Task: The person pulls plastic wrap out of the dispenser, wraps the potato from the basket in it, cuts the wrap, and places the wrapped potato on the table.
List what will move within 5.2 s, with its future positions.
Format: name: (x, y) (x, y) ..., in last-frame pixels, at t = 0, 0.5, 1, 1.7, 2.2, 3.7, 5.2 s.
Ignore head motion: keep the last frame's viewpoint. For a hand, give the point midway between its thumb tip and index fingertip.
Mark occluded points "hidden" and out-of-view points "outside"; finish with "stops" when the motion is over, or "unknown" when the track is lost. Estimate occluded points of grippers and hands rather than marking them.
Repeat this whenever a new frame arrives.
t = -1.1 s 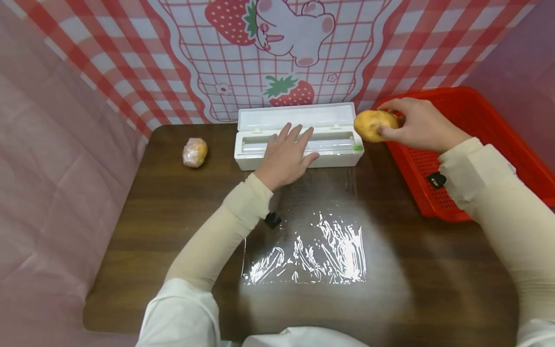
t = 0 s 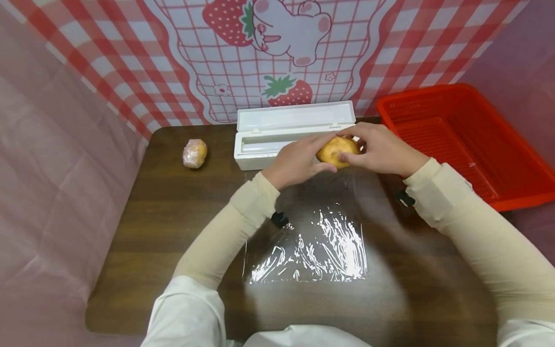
yellow potato: (338, 152) (324, 167) (315, 189) (305, 229) (304, 241) (302, 241) (299, 238)
clear plastic wrap sheet: (305, 231) (305, 231) (305, 231) (305, 231) (305, 231) (300, 203) (287, 193)
left hand: (343, 151) (327, 167) (317, 191) (307, 231) (306, 243) (305, 244) (310, 244)
right hand: (341, 149) (334, 165) (327, 190) (316, 228) (314, 240) (325, 268) (320, 247)

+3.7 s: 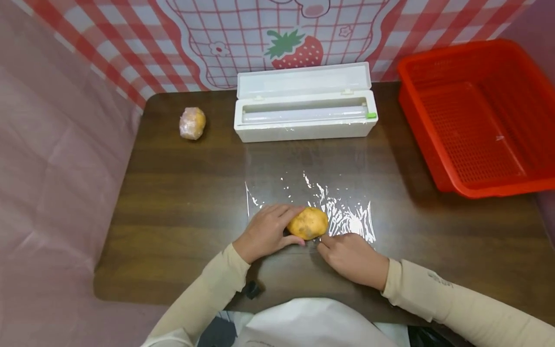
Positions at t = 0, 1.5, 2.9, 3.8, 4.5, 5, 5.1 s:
yellow potato: (308, 223) (304, 219) (302, 215) (301, 205) (306, 200) stops
clear plastic wrap sheet: (309, 195) (292, 185) (276, 186) (278, 189) (294, 186) stops
left hand: (310, 226) (316, 226) (308, 213) (307, 214) (308, 195) stops
right hand: (332, 251) (327, 230) (312, 217) (315, 200) (326, 196) (354, 183) (347, 183)

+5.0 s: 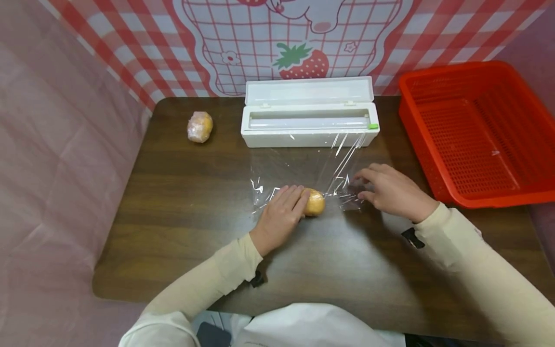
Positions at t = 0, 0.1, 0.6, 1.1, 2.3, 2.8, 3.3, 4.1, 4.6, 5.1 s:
yellow potato: (307, 202) (308, 202) (308, 199) (304, 193) (310, 186) (309, 186) (310, 185) (309, 185) (309, 184) (309, 180)
clear plastic wrap sheet: (309, 179) (309, 178) (307, 174) (307, 171) (310, 173) (310, 173) (311, 172) (310, 171) (308, 172) (308, 166)
left hand: (313, 200) (313, 201) (311, 198) (304, 189) (314, 187) (314, 187) (314, 186) (314, 186) (314, 185) (314, 179)
right hand: (356, 189) (349, 188) (313, 198) (316, 191) (357, 177) (364, 179) (347, 189) (342, 182) (352, 174) (317, 181)

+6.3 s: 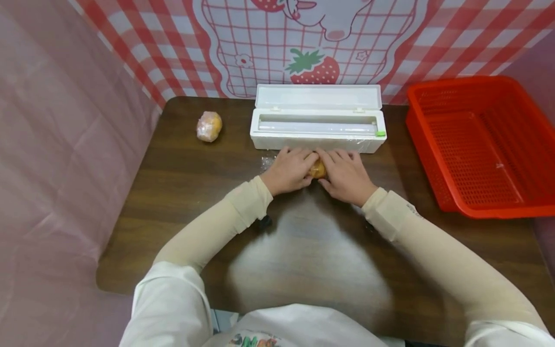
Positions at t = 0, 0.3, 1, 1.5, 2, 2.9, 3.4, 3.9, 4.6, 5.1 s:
yellow potato: (317, 168) (319, 165) (319, 174) (321, 189) (321, 189) (321, 189) (321, 189) (322, 188) (321, 204) (319, 210)
clear plastic wrap sheet: (317, 165) (320, 163) (355, 168) (400, 176) (400, 176) (400, 176) (370, 182) (353, 185) (333, 190) (329, 196)
left hand: (321, 168) (322, 167) (341, 166) (395, 143) (385, 143) (266, 142) unknown
right hand: (323, 165) (327, 163) (375, 137) (385, 135) (381, 145) stops

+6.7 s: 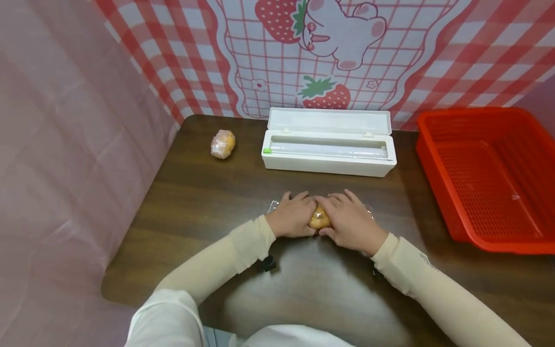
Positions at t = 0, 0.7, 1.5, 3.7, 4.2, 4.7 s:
yellow potato: (318, 216) (321, 216) (323, 203) (352, 181) (345, 193) (339, 194)
clear plastic wrap sheet: (318, 214) (321, 215) (323, 203) (350, 203) (340, 220) (341, 211)
left hand: (322, 218) (321, 217) (324, 205) unknown
right hand: (322, 214) (325, 211) (332, 206) (351, 164) unknown

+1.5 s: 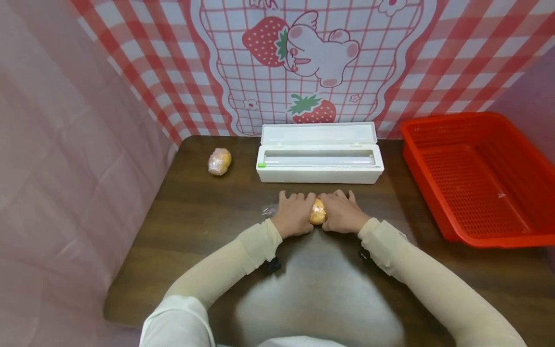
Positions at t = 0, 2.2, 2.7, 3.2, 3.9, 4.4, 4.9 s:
yellow potato: (317, 211) (342, 188) (336, 200) (330, 201) (327, 209) (322, 211) (316, 219)
clear plastic wrap sheet: (317, 211) (342, 208) (334, 226) (333, 216) (327, 209) (322, 211) (316, 219)
right hand: (325, 213) (338, 172) unknown

